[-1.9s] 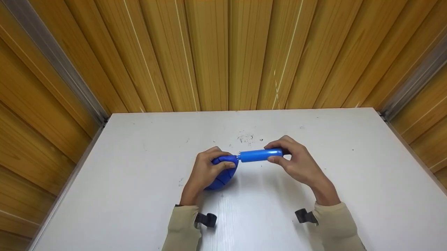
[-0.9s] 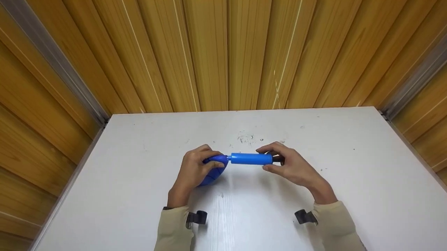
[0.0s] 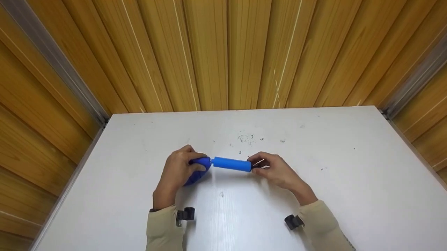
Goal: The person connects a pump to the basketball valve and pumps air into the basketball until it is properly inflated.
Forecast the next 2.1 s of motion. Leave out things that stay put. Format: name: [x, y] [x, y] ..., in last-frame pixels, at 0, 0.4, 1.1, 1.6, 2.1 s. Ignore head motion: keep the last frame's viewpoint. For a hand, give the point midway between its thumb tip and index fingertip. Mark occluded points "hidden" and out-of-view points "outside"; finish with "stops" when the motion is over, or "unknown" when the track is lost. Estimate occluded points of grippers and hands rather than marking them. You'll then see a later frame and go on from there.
small blue basketball: [196, 172] [197, 174] [187, 173] stops
left hand: [209, 165] [213, 167] [245, 165] stops
right hand: [254, 169] [257, 167] [257, 163] [256, 163] [262, 162]

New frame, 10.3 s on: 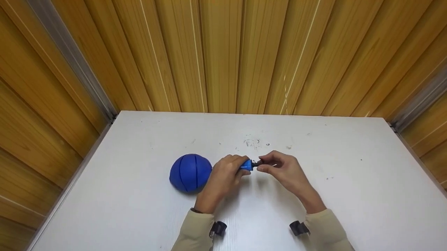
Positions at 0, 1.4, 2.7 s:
right hand: [263, 167] [267, 166] [275, 163]

